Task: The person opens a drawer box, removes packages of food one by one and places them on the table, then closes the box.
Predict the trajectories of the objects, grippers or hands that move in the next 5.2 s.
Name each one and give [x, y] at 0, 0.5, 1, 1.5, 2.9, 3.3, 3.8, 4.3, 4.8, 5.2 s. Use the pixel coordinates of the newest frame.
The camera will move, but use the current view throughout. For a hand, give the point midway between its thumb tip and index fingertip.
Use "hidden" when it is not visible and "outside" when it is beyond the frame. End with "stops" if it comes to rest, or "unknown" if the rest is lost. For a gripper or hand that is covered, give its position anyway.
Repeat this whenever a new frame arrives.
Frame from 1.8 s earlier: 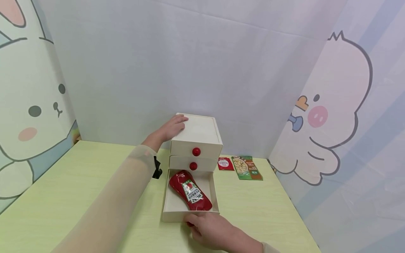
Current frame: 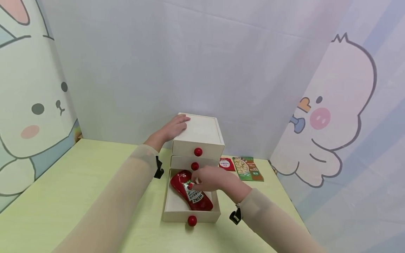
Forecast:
red ketchup pouch: [191, 191] [191, 191] [189, 189] [187, 188] [193, 185] [198, 186] [208, 190] [223, 194] [240, 191] [243, 192]
right hand: [192, 191] [191, 193] [188, 196] [189, 196] [193, 190] [198, 192] [207, 195] [223, 198] [240, 194] [244, 196]

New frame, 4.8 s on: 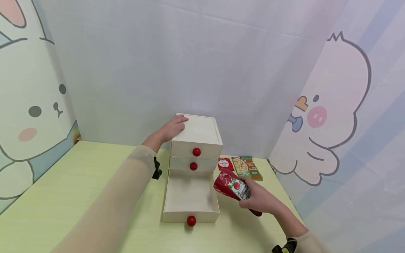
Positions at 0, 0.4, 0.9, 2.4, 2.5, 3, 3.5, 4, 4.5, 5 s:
right hand: [239, 194] [243, 196] [241, 194] [225, 188] [222, 188] [207, 201] [200, 220] [192, 233] [188, 234] [186, 232]

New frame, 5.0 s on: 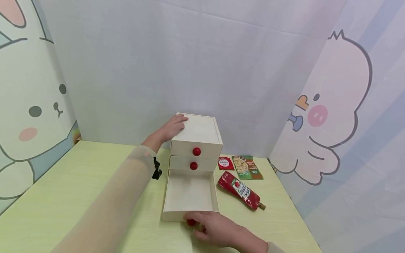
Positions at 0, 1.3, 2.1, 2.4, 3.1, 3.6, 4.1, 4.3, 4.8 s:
cream bottom drawer with red knob: [190, 198] [190, 195] [189, 190] [189, 188] [188, 182] [186, 179] [186, 177] stops
right hand: [186, 231] [186, 221] [186, 212] [186, 207] [186, 198] [186, 190] [187, 186] [187, 185] [187, 183]

